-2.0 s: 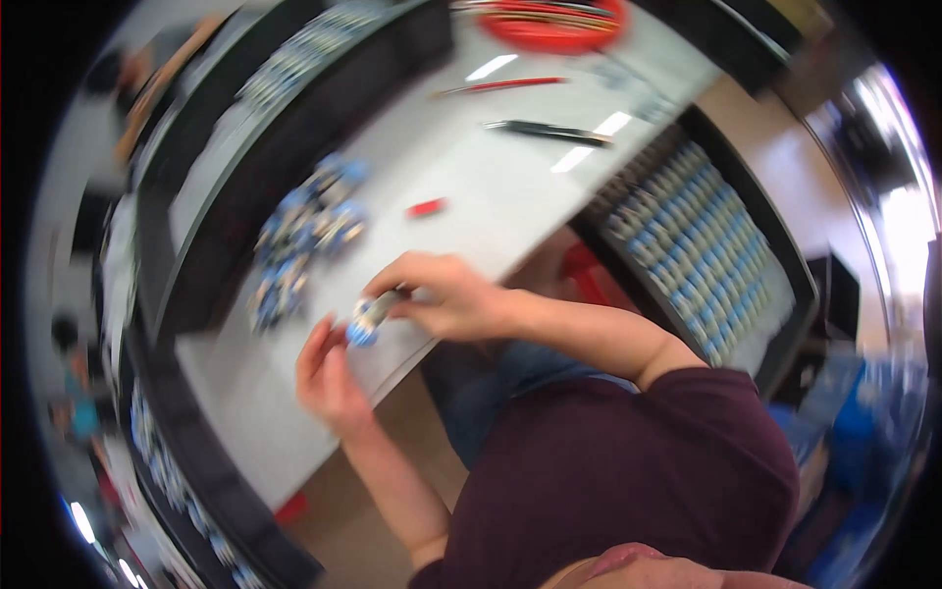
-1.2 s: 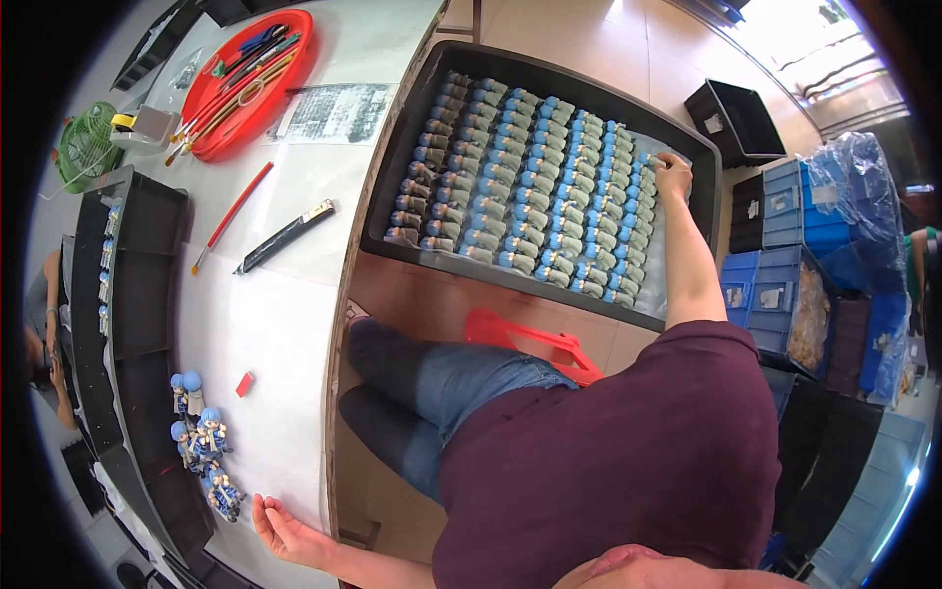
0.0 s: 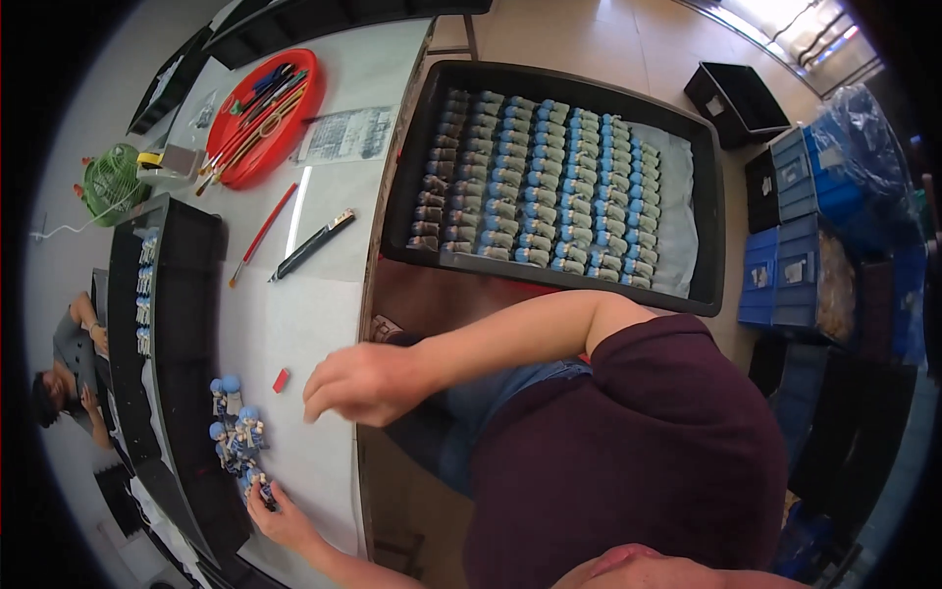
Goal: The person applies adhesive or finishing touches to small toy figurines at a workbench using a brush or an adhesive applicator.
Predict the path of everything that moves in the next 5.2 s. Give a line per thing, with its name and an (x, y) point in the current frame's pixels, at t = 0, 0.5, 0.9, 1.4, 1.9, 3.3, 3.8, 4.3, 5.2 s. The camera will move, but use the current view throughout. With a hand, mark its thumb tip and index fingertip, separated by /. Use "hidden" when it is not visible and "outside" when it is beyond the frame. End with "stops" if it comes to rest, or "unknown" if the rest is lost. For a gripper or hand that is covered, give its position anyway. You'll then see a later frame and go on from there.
blue-haired toy figurine: (262, 490) (283, 489) (298, 487) (300, 474) (301, 478) (299, 472) (306, 465) (309, 460) (315, 461)
small red and gray sanding block: (281, 380) (281, 380) (281, 380) (281, 380) (281, 380) (281, 380) (274, 375) (285, 411) (302, 449)
left hand: (270, 487)/(255, 484) (297, 496)/(269, 491) (307, 487)/(278, 479) (293, 490)/(279, 477) (294, 490)/(280, 475) (303, 488)/(285, 479) (319, 471)/(306, 467) (322, 465)/(308, 463) (340, 465)/(318, 469)
right hand: (339, 402)/(316, 417) (299, 487)/(276, 479) (315, 486)/(298, 478) (305, 459)/(296, 462) (308, 470)/(293, 463) (307, 456)/(288, 445) (275, 374)/(267, 357) (284, 408)/(280, 395) (301, 440)/(292, 431)

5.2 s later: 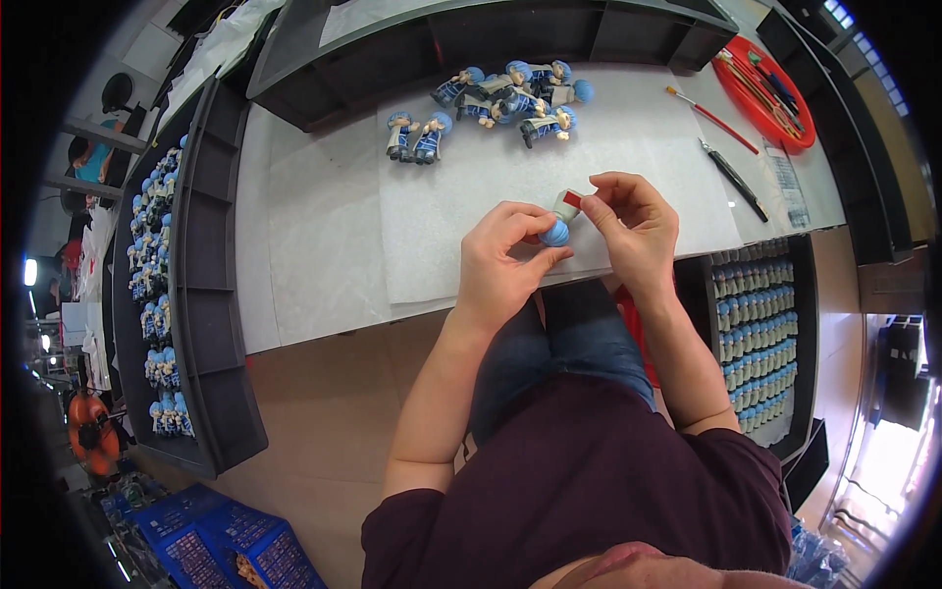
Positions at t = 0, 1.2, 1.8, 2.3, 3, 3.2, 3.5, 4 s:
small red and gray sanding block: (574, 200) (566, 210) (563, 210) (555, 194) (549, 194) (550, 195) (551, 193) (557, 188)
right hand: (585, 198)/(590, 184) (578, 202)/(606, 199) (579, 198)/(608, 195) (569, 191)/(596, 193) stops

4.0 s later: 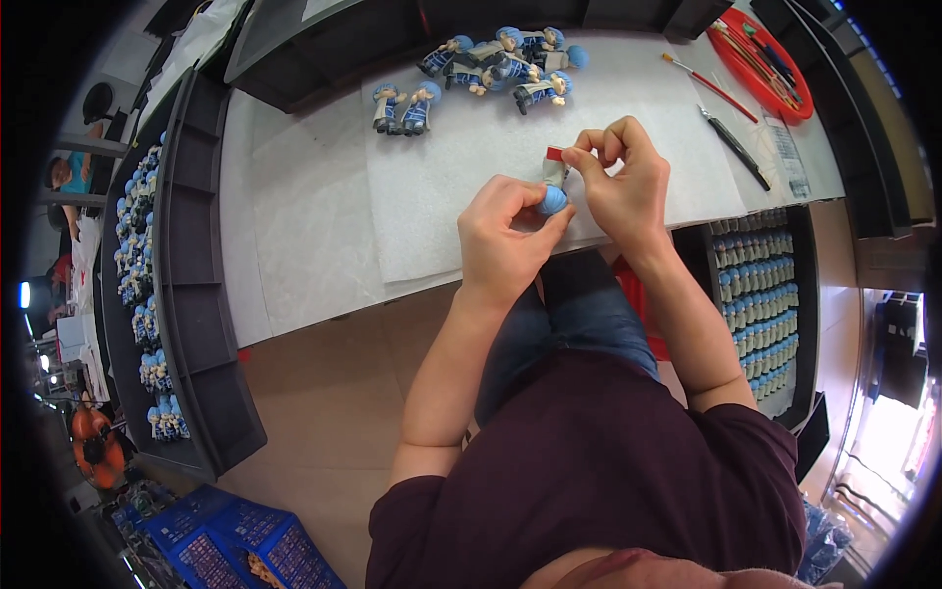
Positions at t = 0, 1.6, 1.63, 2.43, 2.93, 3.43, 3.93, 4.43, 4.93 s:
small red and gray sanding block: (556, 155) (559, 159) (559, 170) (558, 157) (566, 156) (555, 167) (544, 157) (552, 151) (547, 175)
right hand: (571, 152)/(604, 159) (576, 157)/(610, 163) (576, 161)/(610, 167) (575, 152)/(606, 159) (577, 151)/(610, 160) (569, 166)/(612, 176) (566, 151)/(599, 164) (570, 145)/(603, 157) (568, 166)/(602, 181)

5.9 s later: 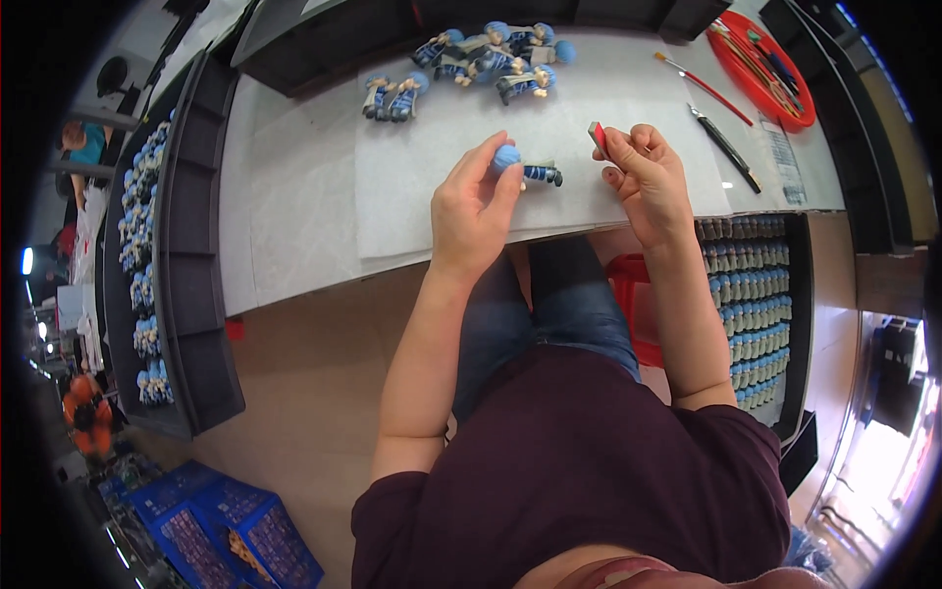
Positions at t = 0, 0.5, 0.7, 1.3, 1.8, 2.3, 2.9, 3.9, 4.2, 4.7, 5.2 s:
blue-haired toy figurine: (527, 168) (515, 167) (517, 162) (517, 163) (520, 167) (498, 146) (496, 150) (507, 157) (508, 155) (514, 157) (521, 166)
small red and gray sanding block: (599, 138) (566, 147) (566, 148) (585, 129) (586, 132) (581, 126) (587, 132) (593, 135) (593, 131) (595, 131) (603, 127)
left hand: (515, 170)/(504, 142) (507, 171)/(495, 137) (511, 166)/(497, 132) (509, 165)/(499, 142) (512, 177)/(502, 146) (508, 168)/(483, 143) (516, 172)/(482, 157) (533, 180)/(499, 159) (534, 176)/(492, 138) (540, 181)/(499, 158) (551, 198)/(505, 132)
right hand: (613, 132)/(637, 142) (586, 150)/(605, 151) (588, 154)/(600, 161) (590, 139)/(611, 122) (593, 146)/(612, 130) (585, 135)/(608, 123) (591, 142)/(612, 132) (601, 146)/(618, 134) (603, 140)/(619, 132) (606, 142)/(620, 132) (616, 137)/(624, 127)

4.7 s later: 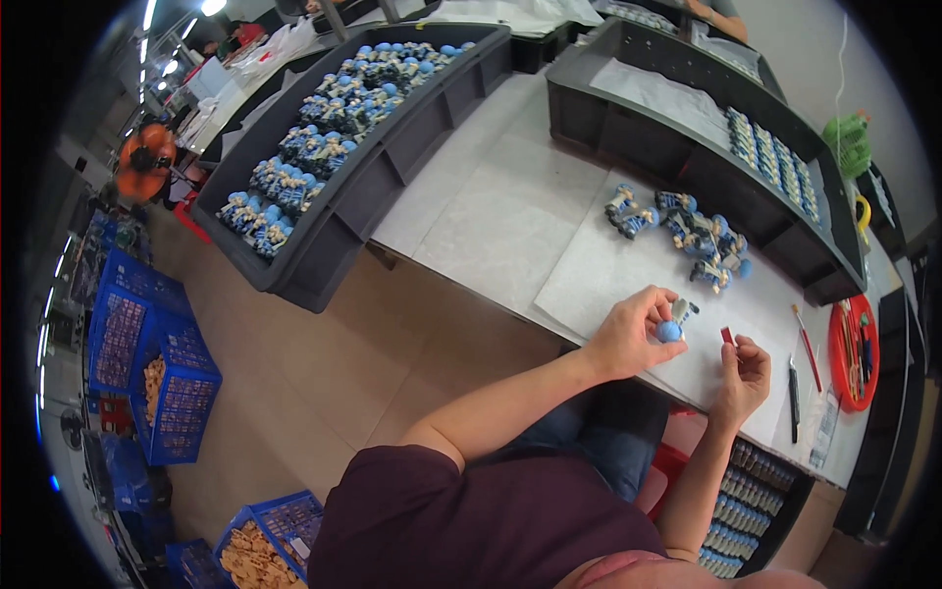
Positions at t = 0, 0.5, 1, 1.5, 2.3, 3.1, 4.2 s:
small red and gray sanding block: (727, 337) (732, 338) (710, 326) (695, 321) (687, 336) (693, 325) (682, 320)
left hand: (679, 348)/(666, 314) (677, 364)/(683, 301) (674, 355)/(677, 306) (681, 362)/(683, 307) (676, 367)/(682, 308) (677, 366)/(683, 308) (671, 366)/(677, 315)
right hand: (728, 350)/(741, 349) (736, 350)/(745, 347) (721, 337)/(722, 329) (710, 328)/(700, 321) (697, 329)/(711, 303) (693, 333)/(698, 320) (688, 323)/(707, 339)

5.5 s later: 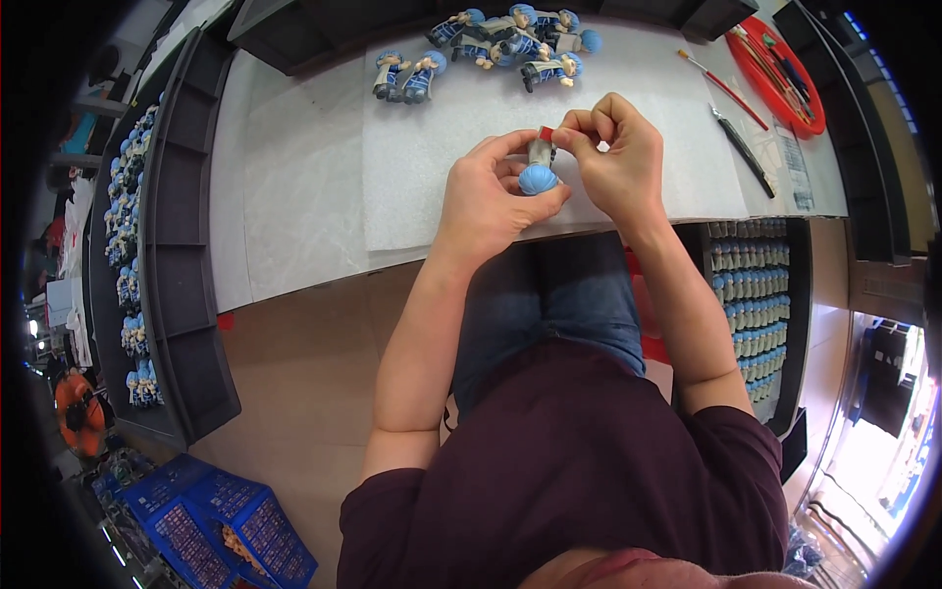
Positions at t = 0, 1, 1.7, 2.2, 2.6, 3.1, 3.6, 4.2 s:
blue-haired toy figurine: (539, 166) (536, 166) (543, 171) (553, 170) stops
small red and gray sanding block: (548, 134) (550, 145) (545, 158) (681, 88) (693, 91) (685, 92) (674, 93) (593, 145)
left hand: (567, 196)/(538, 143) (562, 190)/(537, 141) (569, 201)/(543, 142) (570, 205)/(533, 111) (570, 209)/(540, 116) (579, 217)/(547, 124) (577, 214)/(546, 132) (580, 220)/(552, 149)
right hand: (569, 130)/(601, 142) (565, 140)/(602, 149) (559, 155)/(595, 160) (678, 82)/(693, 78) (665, 105)/(658, 127) (698, 101)/(702, 76) (685, 98)/(670, 87) (602, 148)/(610, 126)

